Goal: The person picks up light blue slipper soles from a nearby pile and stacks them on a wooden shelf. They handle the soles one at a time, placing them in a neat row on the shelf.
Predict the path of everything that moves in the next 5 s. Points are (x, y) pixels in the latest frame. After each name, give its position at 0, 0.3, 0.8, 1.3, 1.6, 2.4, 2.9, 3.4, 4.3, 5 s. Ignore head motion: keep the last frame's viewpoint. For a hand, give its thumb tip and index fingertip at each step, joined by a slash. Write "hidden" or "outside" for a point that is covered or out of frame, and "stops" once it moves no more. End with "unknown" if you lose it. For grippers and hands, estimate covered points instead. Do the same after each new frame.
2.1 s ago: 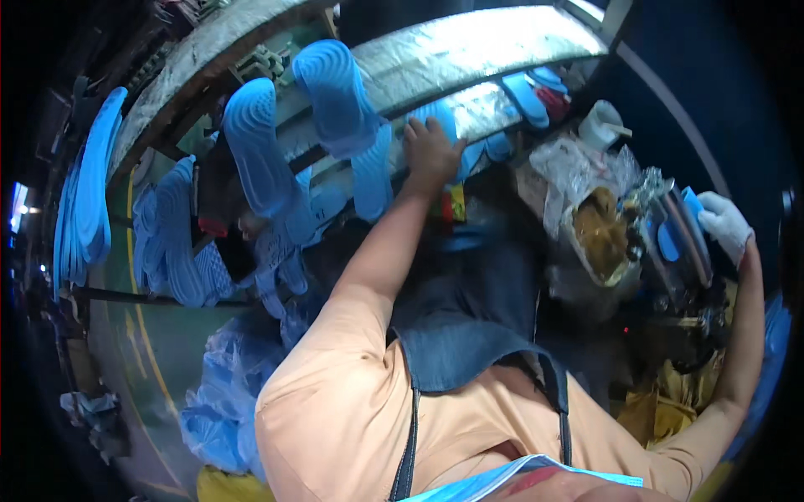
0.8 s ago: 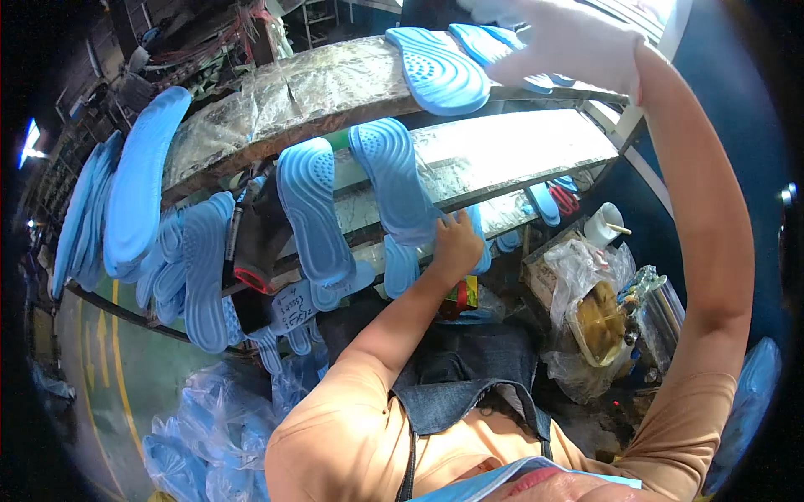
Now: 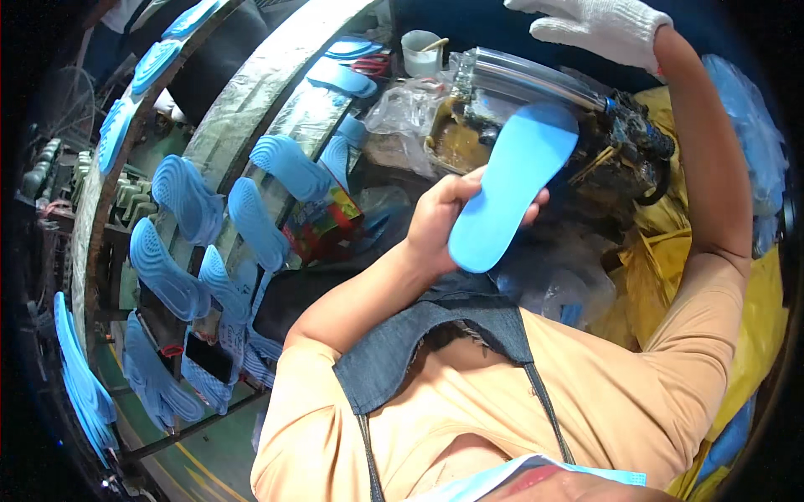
light blue slipper sole: (513, 186) (535, 135) (549, 54) (91, 136) (106, 165) (91, 196) stops
light blue slipper sole: (258, 223) (258, 223) (252, 204) hidden hidden (391, 198) (516, 149) (548, 63) outside hidden
light blue slipper sole: (291, 167) (291, 167) (291, 167) (291, 167) (291, 167) (291, 167) (291, 167) (296, 152) (316, 167) (328, 163)
left hand: (482, 181)/(529, 167) (448, 166)/(464, 166) (274, 214)/(253, 212) (276, 208)/(268, 209) (280, 201)/(276, 206) (375, 190)/(423, 180) (462, 144)/(489, 159) (314, 151)/(281, 149) (320, 161)/(289, 156) (309, 166)/(328, 145)
right hand: (543, 31)/(526, 2) (556, 53)/(550, 52) (556, 41)/(554, 42) (91, 52)/(102, 56) (87, 139)/(96, 129) outside (545, 48)/(538, 49) (560, 46)/(555, 46) outside outside

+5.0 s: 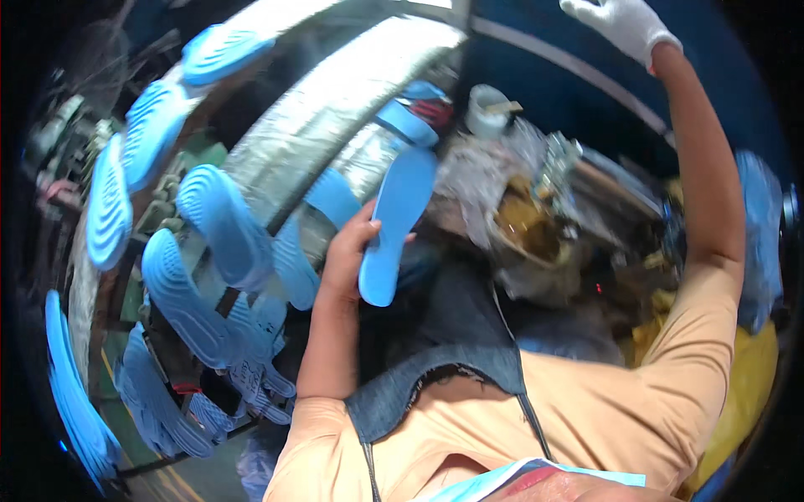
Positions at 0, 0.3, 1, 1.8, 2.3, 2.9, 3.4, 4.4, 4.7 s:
light blue slipper sole: (397, 223) (575, 273) (596, 191) outside outside outside stops
light blue slipper sole: (294, 264) (294, 264) (287, 245) hidden hidden hidden (516, 304) (608, 142) outside
left hand: (377, 223)/(392, 199) (552, 250)/(580, 249) (316, 229)/(286, 225) (313, 233)/(313, 235) (306, 231)/(307, 231) (297, 230)/(289, 225) (472, 265)/(510, 259) (367, 198)/(328, 189) (367, 198)/(327, 188)
right hand: (567, 5)/outside (645, 118)/(642, 95) (604, 156)/(598, 152) outside outside outside (636, 92)/(635, 68) (623, 123)/(615, 120) outside

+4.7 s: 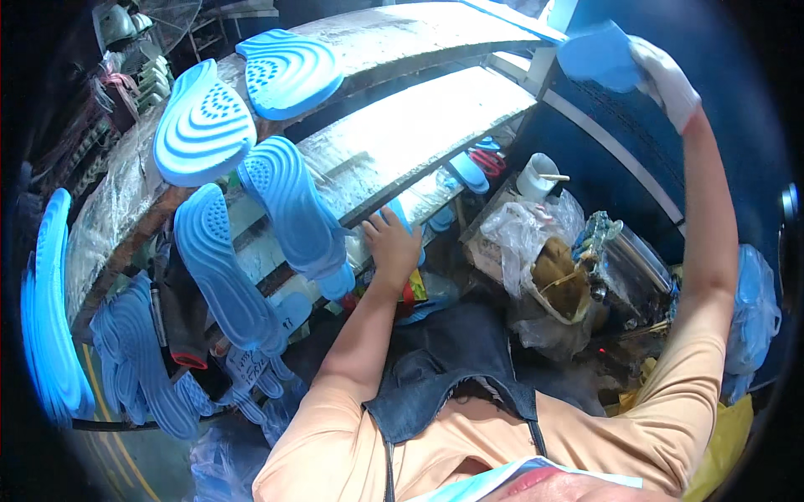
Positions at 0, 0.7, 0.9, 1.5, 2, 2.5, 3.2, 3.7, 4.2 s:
light blue slipper sole: (599, 58) (480, 10) (481, 13) hidden hidden hidden hidden hidden hidden
light blue slipper sole: (400, 223) (405, 227) (396, 230) (605, 326) (597, 264) (620, 139) (445, 14) (432, 13) (432, 13)
light blue slipper sole: (335, 279) (335, 279) (335, 279) (335, 279) (335, 279) hidden hidden hidden (581, 318)
left hand: (415, 228)/(379, 207) (414, 232)/(383, 209) (393, 234)/(376, 210) (589, 312)/(605, 312) (420, 244)/(395, 224) (334, 237)/(313, 217) (334, 231)/(313, 218) (333, 240)/(324, 221) (574, 297)/(592, 312)
right hand: (630, 49)/(614, 46) (493, 29)/(509, 23) (522, 30)/(533, 14) (662, 223)/(660, 201) (624, 235)/(614, 230) (633, 116)/(625, 116) (467, 14)/outside (544, 63)/(543, 19) (651, 214)/(651, 187)

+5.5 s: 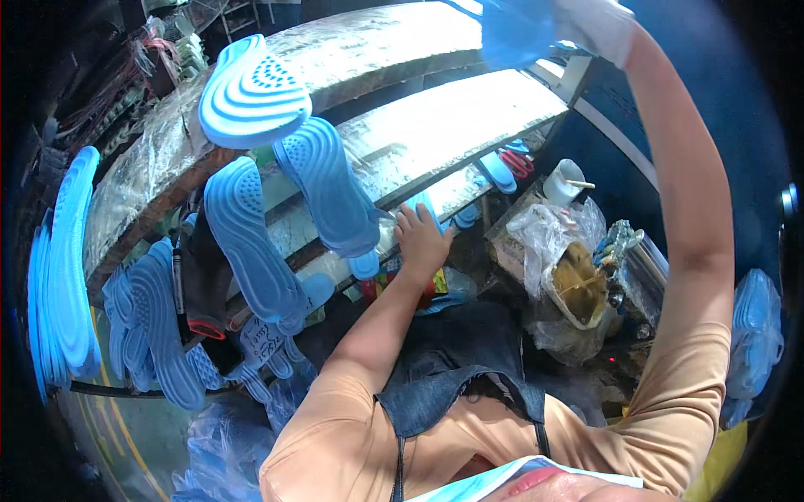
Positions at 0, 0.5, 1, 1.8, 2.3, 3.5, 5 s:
light blue slipper sole: (518, 28) (451, 21) stops
light blue slipper sole: (423, 211) (431, 216) (450, 238) (633, 294) (657, 218) (382, 39) (382, 39)
light blue slipper sole: (363, 262) (363, 262) (363, 262) (363, 262) (365, 217) (404, 248) (623, 119)
left hand: (453, 229)/(421, 204) (447, 231)/(415, 206) (445, 238)/(458, 213) (504, 265)/(493, 249) (371, 221)/(354, 204) (407, 240)/(408, 222) (433, 244)/(427, 225)
right hand: outside (494, 13)/outside (583, 92)/(580, 47) (661, 250)/(655, 250) (668, 203)/(664, 202) (609, 84)/(595, 56) (658, 104)/(644, 102)

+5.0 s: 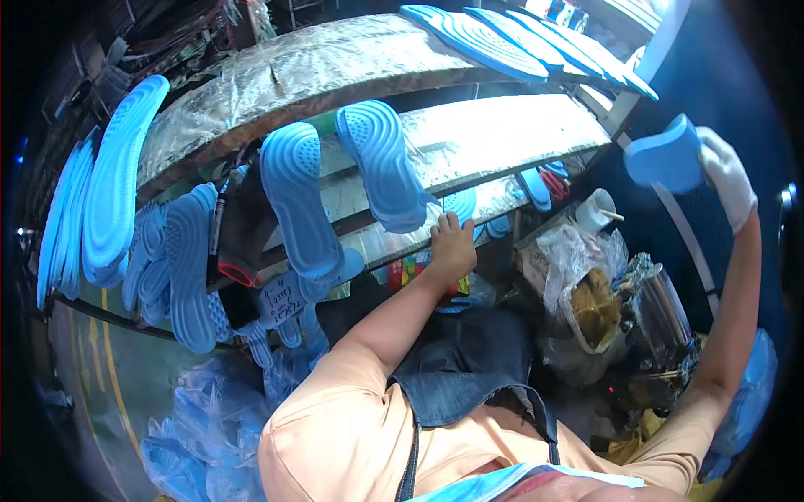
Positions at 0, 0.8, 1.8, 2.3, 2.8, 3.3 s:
light blue slipper sole: (663, 157) (407, 59) stops
light blue slipper sole: (460, 207) (459, 211) (629, 329) (667, 284) (502, 34) (341, 57)
left hand: (467, 246)/(465, 226) (466, 232)/(463, 210) (585, 314)/(587, 328) (503, 291)/(505, 293) (506, 287)/(508, 288) (520, 297)/(524, 297)
right hand: (697, 150)/(684, 146) (467, 19)/(470, 14) (680, 280)/(675, 274) (672, 276)/(671, 272) outside (370, 8)/(378, 12)

